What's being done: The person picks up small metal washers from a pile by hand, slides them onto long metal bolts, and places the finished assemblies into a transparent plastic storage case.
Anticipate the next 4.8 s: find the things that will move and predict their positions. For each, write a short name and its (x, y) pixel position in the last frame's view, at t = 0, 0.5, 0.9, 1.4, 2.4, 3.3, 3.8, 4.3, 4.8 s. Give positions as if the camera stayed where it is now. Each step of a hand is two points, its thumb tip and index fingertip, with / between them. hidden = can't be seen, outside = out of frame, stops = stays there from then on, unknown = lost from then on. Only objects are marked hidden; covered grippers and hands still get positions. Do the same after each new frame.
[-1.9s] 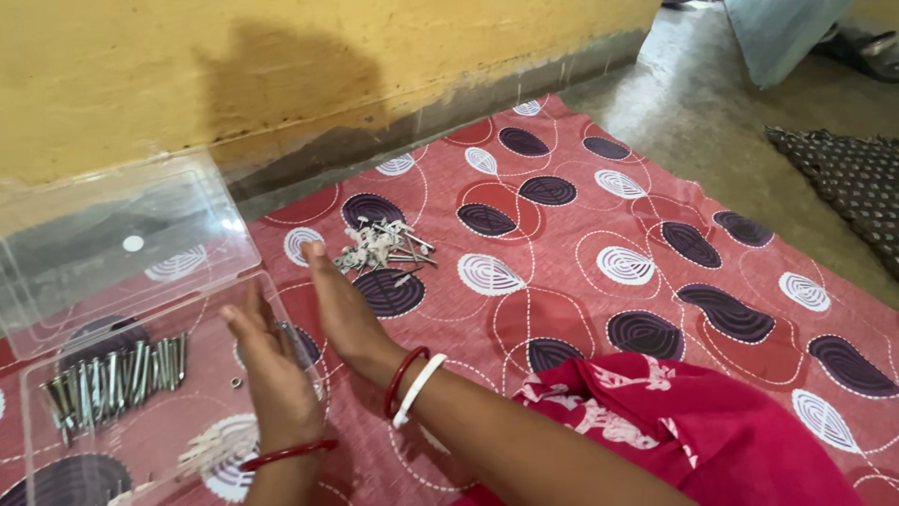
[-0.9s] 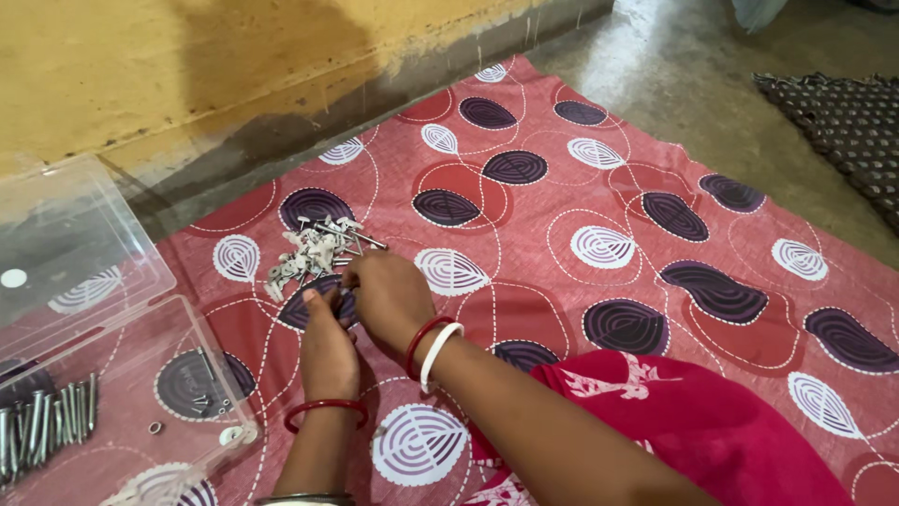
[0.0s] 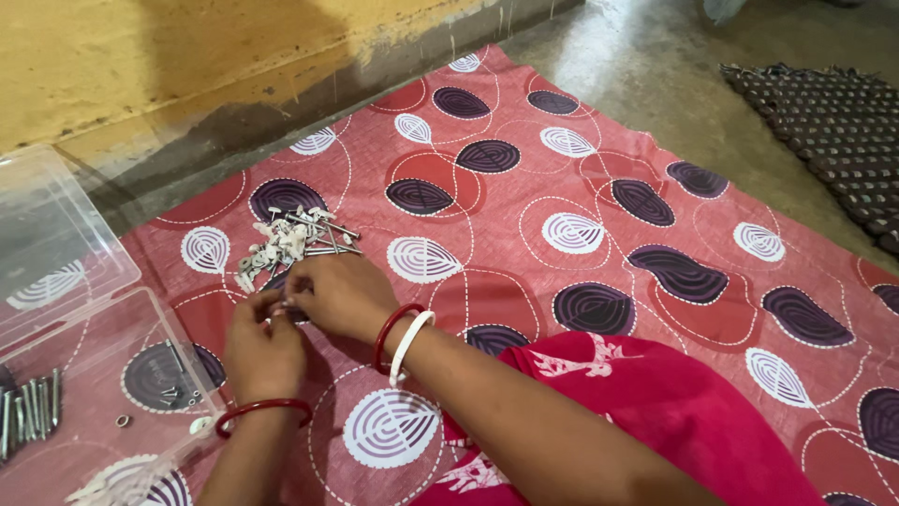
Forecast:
white plastic wall plug: (281, 305) (163, 353) (67, 443) (74, 491) (103, 479) hidden hidden hidden hidden
left hand: (279, 309)/(272, 299) (169, 353)/(155, 350) (68, 447)/(56, 431) (70, 495)/(70, 478) (65, 474)/(92, 468) outside/(47, 340) (183, 307)/(228, 265) (256, 279)/(289, 259) (286, 273)/(311, 273)
right hand: (292, 294)/(294, 294) (174, 352)/(176, 336) (86, 439)/(75, 430) (79, 491)/(79, 480) (130, 460)/(117, 462) (91, 326)/(110, 289) (297, 216)/(267, 220) (318, 236)/(318, 236) (339, 267)/(338, 259)

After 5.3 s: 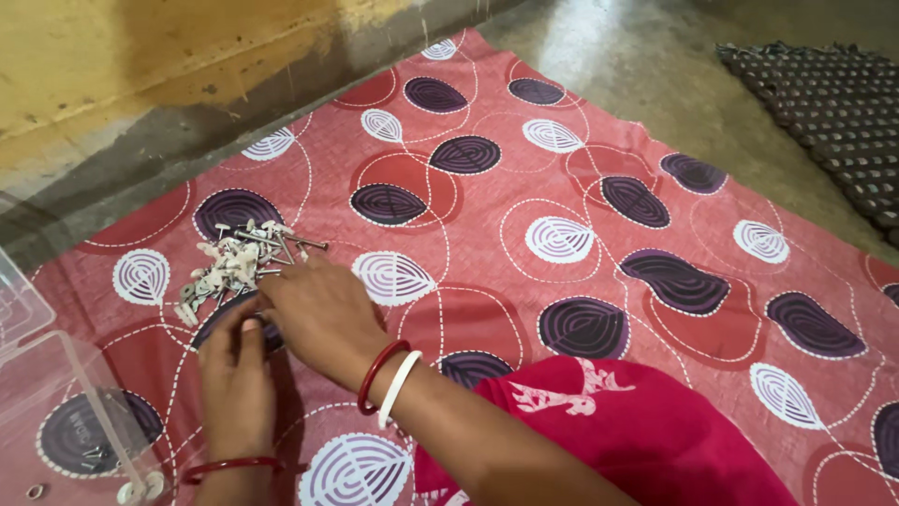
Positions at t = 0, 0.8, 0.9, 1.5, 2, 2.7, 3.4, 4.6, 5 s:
long metal bolt: (261, 315) (45, 455) outside outside outside outside hidden hidden hidden
left hand: (252, 320)/(259, 303) (18, 470)/(19, 419) outside outside outside outside outside (189, 321)/(225, 293) (230, 301)/(274, 292)
right hand: (266, 313)/(272, 307) (16, 464)/(52, 434) outside outside outside outside outside (238, 257)/(236, 243) (293, 265)/(278, 261)

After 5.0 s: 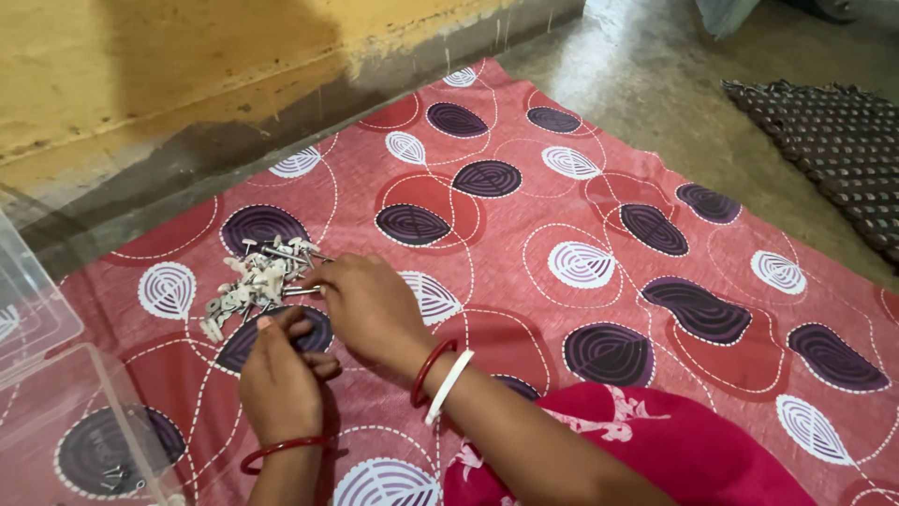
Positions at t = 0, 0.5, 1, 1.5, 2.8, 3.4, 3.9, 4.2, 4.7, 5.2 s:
long metal bolt: (299, 291) (304, 304) (315, 319) (228, 344) outside outside outside outside outside hidden
left hand: (261, 321)/(301, 313) (271, 317)/(307, 313) (284, 317)/(301, 323) (223, 355)/(225, 349) outside outside outside outside outside outside
right hand: (325, 287)/(310, 282) (319, 303)/(316, 295) (328, 314)/(330, 298) (237, 350)/(244, 342) outside outside outside outside outside outside/(1, 472)

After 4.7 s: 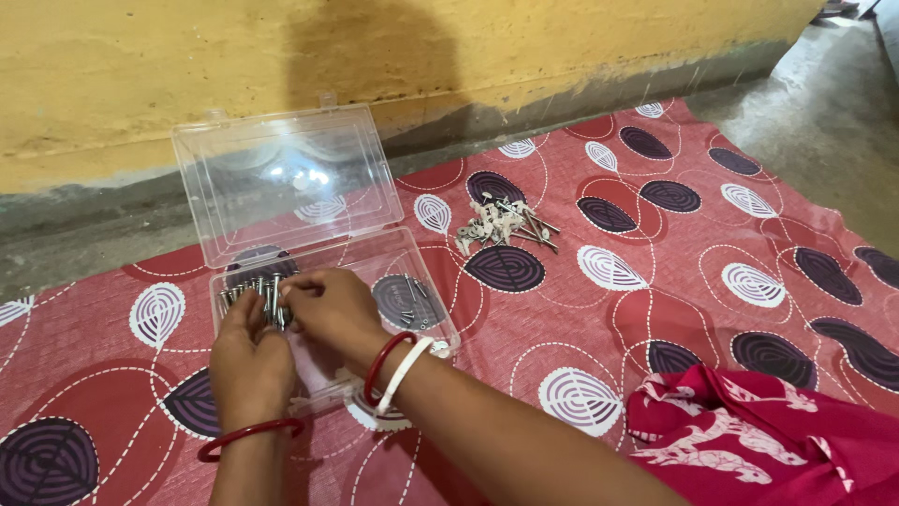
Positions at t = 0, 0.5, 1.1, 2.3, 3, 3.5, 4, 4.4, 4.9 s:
left hand: (277, 343)/(250, 294) (351, 291)/(363, 312) (380, 317)/(380, 325) (362, 320)/(363, 287) (369, 275)/(373, 261) (460, 225)/(458, 202) (490, 224)/(500, 215) (513, 236)/(506, 232) (527, 239)/(521, 236)
right hand: (288, 293)/(284, 289) (369, 291)/(367, 285) (382, 313)/(390, 293) (378, 284)/(380, 283) (404, 243)/(399, 240) (531, 188)/(480, 192) (583, 182)/(537, 187) (552, 219)/(540, 217) (543, 239)/(543, 230)

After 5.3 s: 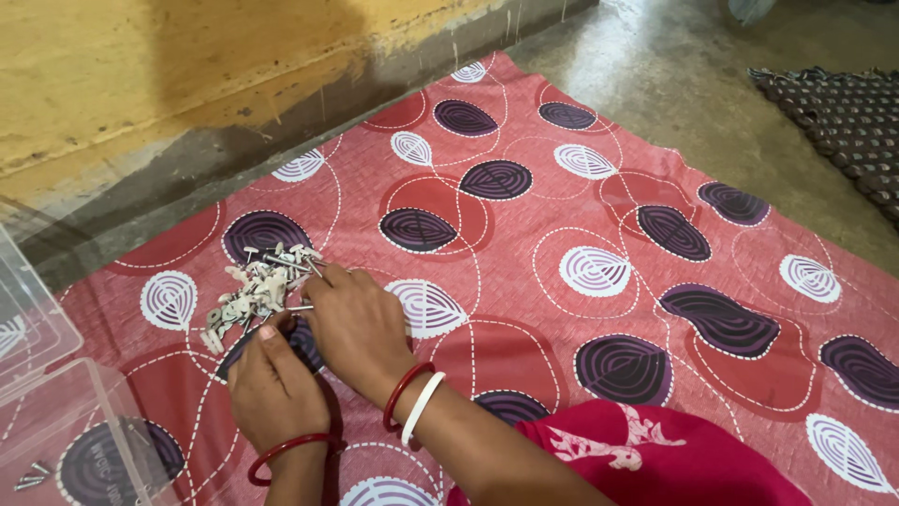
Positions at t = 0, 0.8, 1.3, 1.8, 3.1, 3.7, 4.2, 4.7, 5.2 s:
long metal bolt: (296, 308) (283, 313) (247, 375) (45, 503) outside outside hidden hidden hidden
left hand: (267, 331)/(287, 314) (283, 330)/(284, 318) (223, 363)/(224, 351) outside/(22, 480) outside outside outside outside/(12, 411) (176, 376)/(239, 328)
right hand: (308, 310)/(314, 299) (281, 315)/(293, 306) (214, 356)/(220, 338) outside/(38, 461) outside outside outside (69, 387)/(87, 352) (273, 300)/(250, 295)

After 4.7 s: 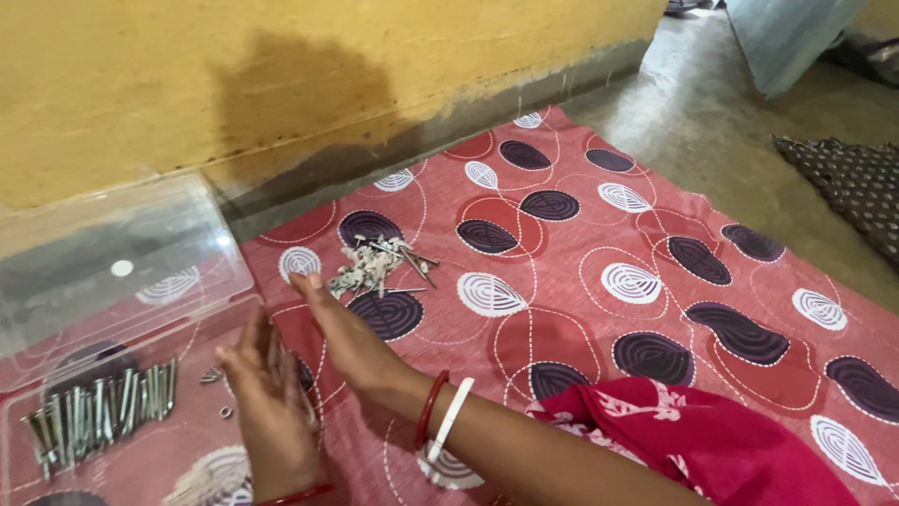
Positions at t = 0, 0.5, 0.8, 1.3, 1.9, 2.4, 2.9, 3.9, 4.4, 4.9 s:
long metal bolt: hidden hidden (402, 282) (407, 295) (355, 314) (235, 377) (116, 424) (82, 428) (78, 417) hidden
left hand: (213, 358)/(259, 306) (345, 302)/(368, 284) (364, 302)/(390, 297) (380, 302)/(395, 299) (340, 311)/(334, 307) (215, 368)/(216, 365) (88, 440)/(107, 409) (61, 465)/(72, 405) (62, 465)/(73, 408) outside/(44, 385)
right hand: (321, 282)/(293, 279) (414, 255)/(383, 258) (415, 281)/(405, 274) (422, 297)/(422, 292) (364, 311)/(360, 302) (236, 375)/(239, 365) (113, 426)/(131, 420) (94, 397)/(108, 391) (84, 412)/(102, 402) (76, 376)/(108, 374)

